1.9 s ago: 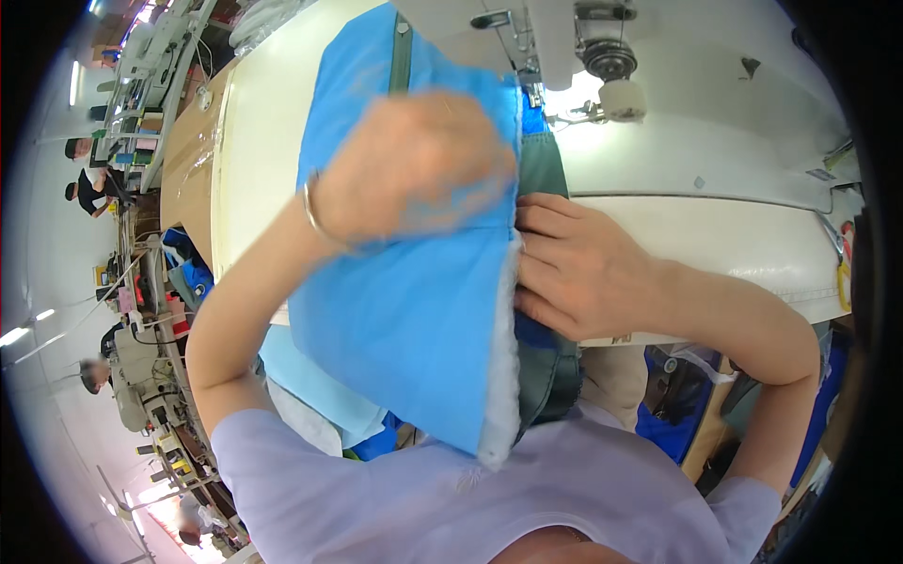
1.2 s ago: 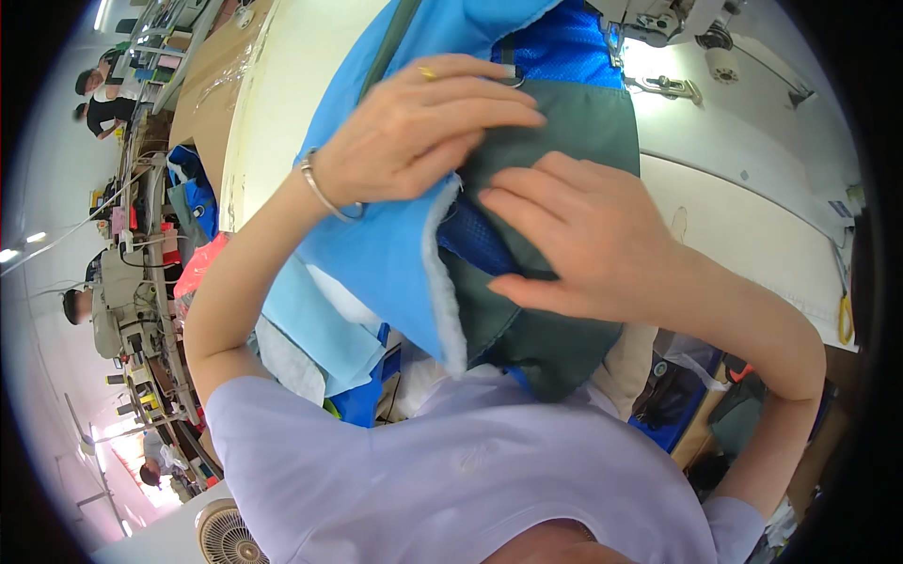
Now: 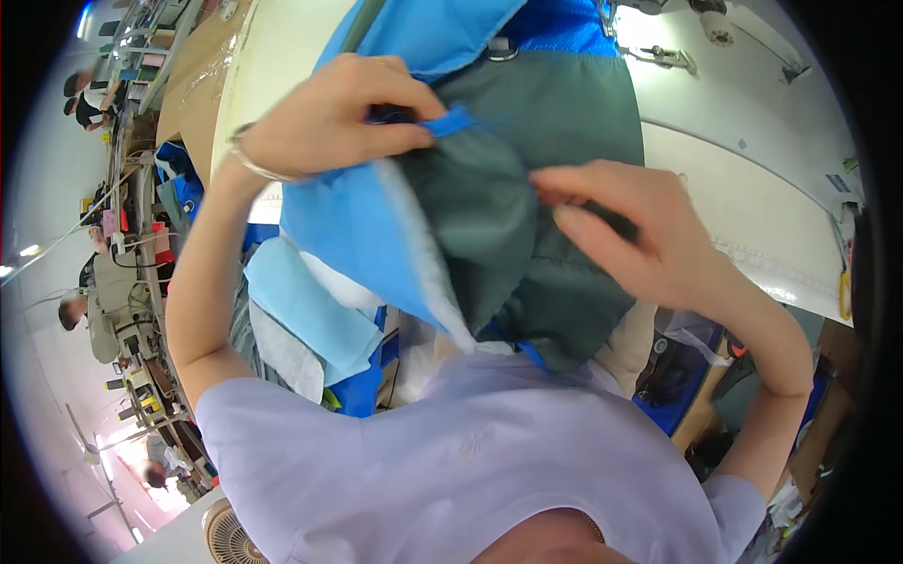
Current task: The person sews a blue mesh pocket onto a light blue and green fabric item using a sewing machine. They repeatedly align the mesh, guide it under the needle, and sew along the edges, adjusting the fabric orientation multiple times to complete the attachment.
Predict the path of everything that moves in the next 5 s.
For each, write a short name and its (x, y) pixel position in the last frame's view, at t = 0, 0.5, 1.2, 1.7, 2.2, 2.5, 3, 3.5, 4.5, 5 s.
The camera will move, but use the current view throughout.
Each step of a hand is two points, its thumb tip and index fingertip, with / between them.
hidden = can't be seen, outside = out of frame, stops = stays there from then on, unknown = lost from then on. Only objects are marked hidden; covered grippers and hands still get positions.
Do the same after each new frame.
light blue and green fabric bag with blue mesh pockets: (466, 183) (453, 206) (430, 223) (446, 148) (466, 134) (451, 124) (454, 122) (448, 132) (454, 132) (456, 139)
left hand: (408, 140)/(425, 121) (447, 186)/(476, 157) (375, 231)/(302, 237) (341, 15)/(290, 29) (527, 81)/(550, 55) (513, 72)/(551, 60) (543, 71)/(591, 59) (550, 63)/(533, 46) (573, 63)/(594, 32) (566, 91)/(603, 69)
right hand: (563, 229)/(550, 196) (548, 275)/(510, 236) (508, 333)/(516, 304) (615, 94)/(627, 83) (590, 256)/(581, 171) (563, 250)/(539, 166) (574, 226)/(558, 179) (600, 153)/(605, 134) (622, 78)/(611, 75) (614, 91)/(624, 70)

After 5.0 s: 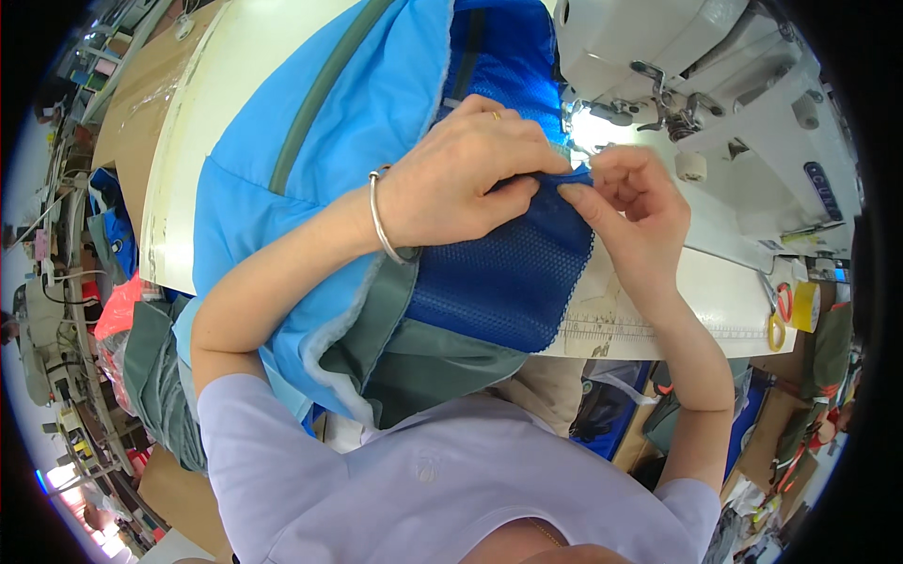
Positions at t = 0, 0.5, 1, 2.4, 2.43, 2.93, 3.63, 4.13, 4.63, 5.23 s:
light blue and green fabric bag with blue mesh pockets: (402, 233) (408, 228) (400, 220) (409, 212) (410, 211) (418, 219) (399, 217) (397, 216) (399, 221) (396, 207)
left hand: (517, 188)/(558, 170) (533, 179)/(550, 137) (530, 162)/(543, 130) (518, 127)/(508, 116) (520, 126)/(511, 114) (505, 137)/(542, 132) (530, 130)/(506, 115) (528, 134)/(532, 115) (497, 147)/(540, 133) (507, 151)/(555, 133)
right hand: (566, 193)/(579, 172) (576, 177)/(579, 161) (580, 161)/(582, 151) (518, 267)/(513, 231) (516, 267)/(511, 231) (519, 260)/(523, 245) (521, 264)/(517, 242) (525, 268)/(522, 246) (520, 303)/(524, 252) (543, 242)/(539, 217)

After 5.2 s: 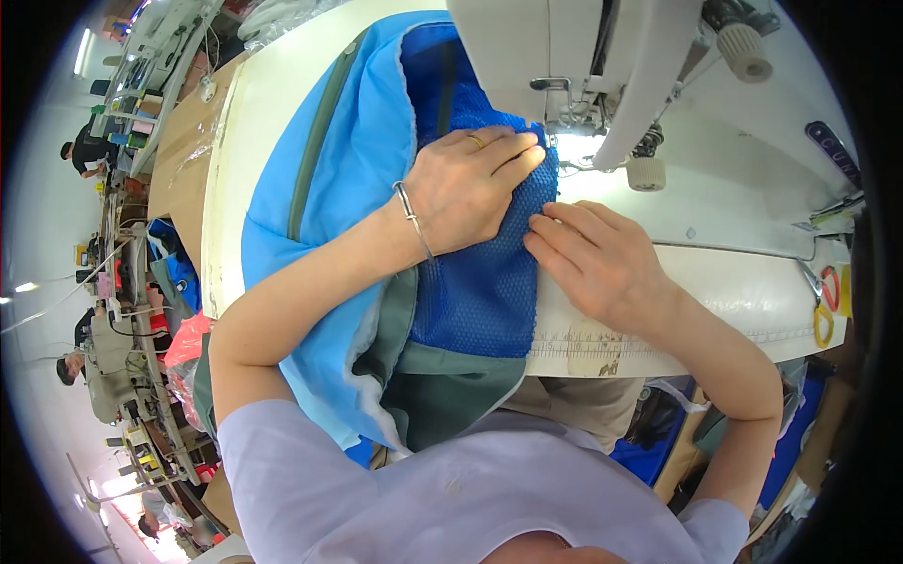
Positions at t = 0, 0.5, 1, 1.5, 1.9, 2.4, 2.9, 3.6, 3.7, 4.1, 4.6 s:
light blue and green fabric bag with blue mesh pockets: (402, 247) (402, 253) (402, 256) (407, 261) (406, 262) (409, 280) (406, 272) (418, 290) stops
left hand: (502, 176)/(543, 150) (507, 171)/(541, 145) (507, 158)/(541, 134) (507, 161)/(539, 135) (511, 166)/(540, 140) (506, 203)/(548, 184) (477, 296)/(520, 287) (473, 265)/(490, 263) (464, 259)/(478, 258) (454, 254)/(472, 251) (449, 251)/(465, 246)
right hand: (549, 262)/(539, 238) (564, 252)/(547, 230) (650, 133)/(651, 115) (652, 104)/(666, 101) (649, 124)/(657, 118) (552, 390)/(551, 380) (537, 377)/(532, 365) (540, 341)/(543, 305) (536, 327)/(538, 291) (513, 320)/(522, 290) (556, 279)/(548, 254)

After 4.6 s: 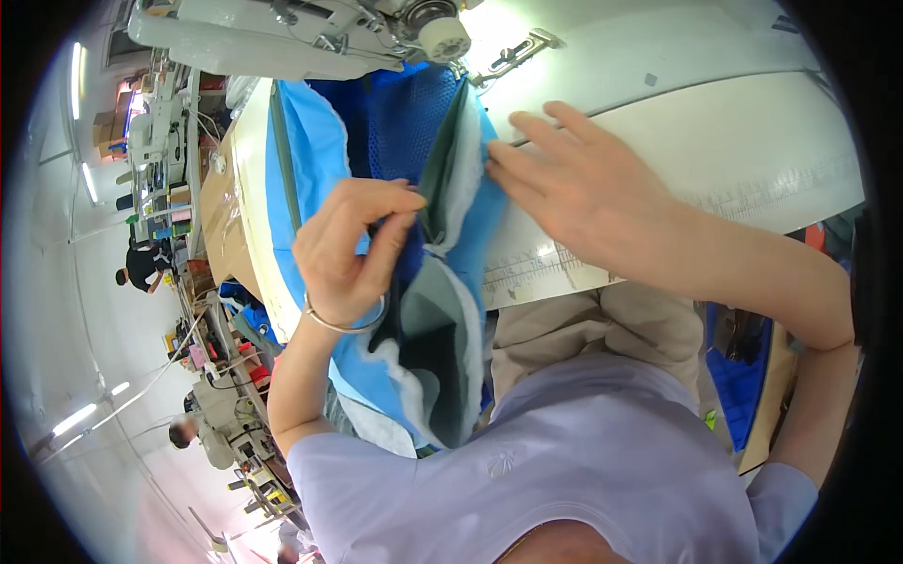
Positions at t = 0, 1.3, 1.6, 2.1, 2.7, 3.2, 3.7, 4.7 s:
light blue and green fabric bag with blue mesh pockets: (395, 247) (402, 235) (405, 227) (398, 210) (393, 220) (406, 243) (409, 233) (410, 218)
left hand: (406, 207)/(409, 197) (498, 251)/(517, 221) (504, 254)/(522, 224) (485, 190)/(501, 163) (450, 302)/(453, 297) (475, 186)/(488, 147) (464, 190)/(493, 148) (443, 118)/(475, 87)
right hand: (544, 195)/(523, 173) (594, 252)/(555, 222) (593, 254)/(559, 230) (572, 187)/(544, 169) (569, 245)/(537, 224) (568, 298)/(541, 278) (568, 302)/(545, 280) (560, 217)/(527, 204)

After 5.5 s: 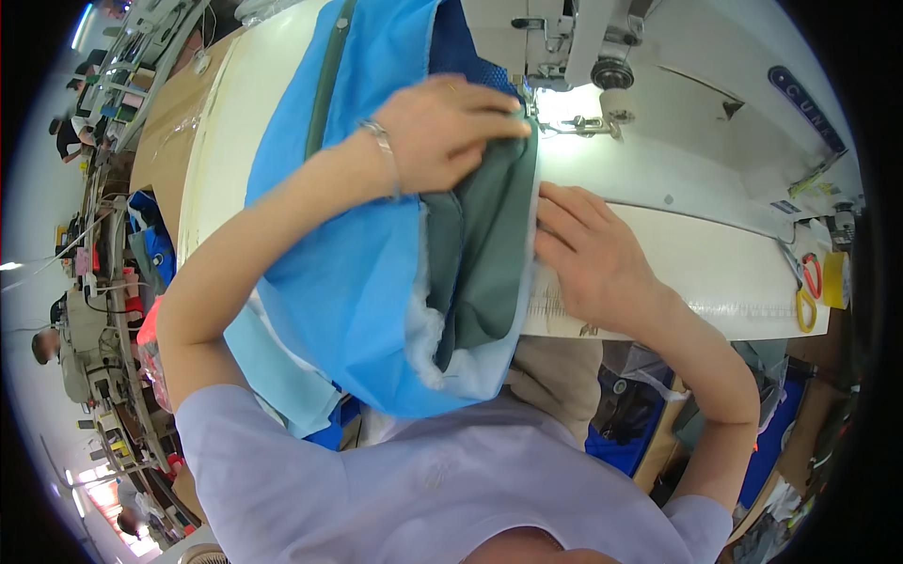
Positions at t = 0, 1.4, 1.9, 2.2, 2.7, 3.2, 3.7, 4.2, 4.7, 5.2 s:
light blue and green fabric bag with blue mesh pockets: (402, 211) (387, 289) (385, 222) (406, 249) (416, 255) (411, 263) (426, 254) (413, 236) (409, 232) (404, 221)
left hand: (465, 130)/(524, 116) (446, 208)/(475, 159) (440, 119)/(443, 64) (491, 143)/(521, 161) (473, 207)/(499, 223) (457, 219)/(484, 225) (469, 171)/(507, 182) (463, 195)/(485, 207) (482, 186)/(515, 179) (493, 202)/(524, 201)
right hand: (558, 255)/(536, 229) (448, 423)/(436, 406) (439, 427)/(431, 412) (442, 455)/(436, 438) (451, 459)/(446, 443) (452, 468)/(444, 449) (460, 459)/(460, 427) (515, 324)/(515, 289) (525, 318)/(526, 278) (533, 311)/(530, 277)

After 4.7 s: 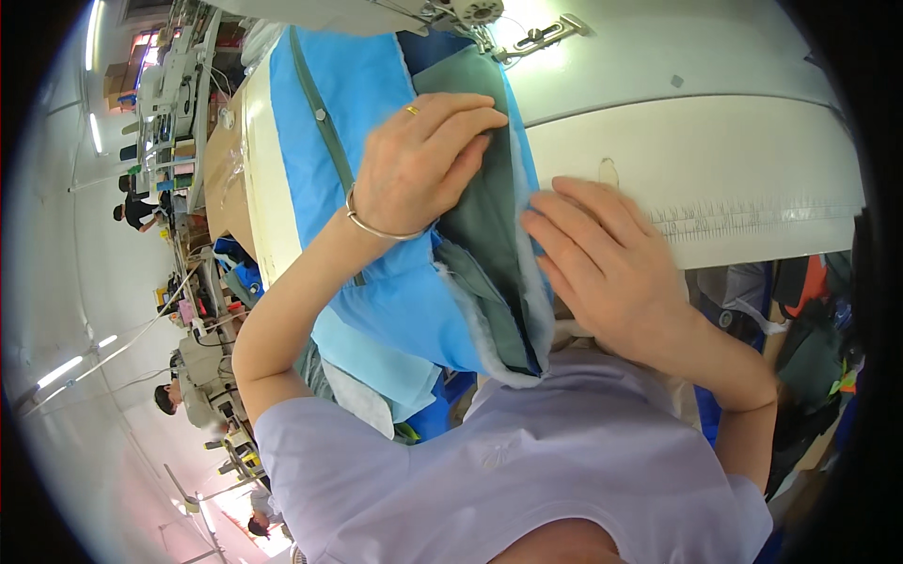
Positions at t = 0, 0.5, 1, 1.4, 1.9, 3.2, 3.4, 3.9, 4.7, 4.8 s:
light blue and green fabric bag with blue mesh pockets: (409, 211) (409, 202) (413, 209) (412, 181) (413, 176) (417, 253) (412, 259) (415, 241) (425, 217) (424, 212)
left hand: (475, 142)/(500, 124) (492, 154)/(517, 142) (480, 180)/(528, 152) (480, 186)/(527, 159) (465, 110)/(515, 93) (528, 428)/(494, 424) (516, 417)/(486, 418) (528, 327)/(529, 324) (513, 271)/(522, 269) (517, 271)/(524, 270)
right hand: (557, 265)/(541, 223) (568, 256)/(551, 221) (567, 266)/(555, 225) (571, 269)/(557, 229) (574, 180)/(550, 152) (571, 384)/(567, 370) (568, 348)/(565, 338) (570, 352)/(557, 332) (552, 382)/(542, 361) (553, 379)/(541, 360)

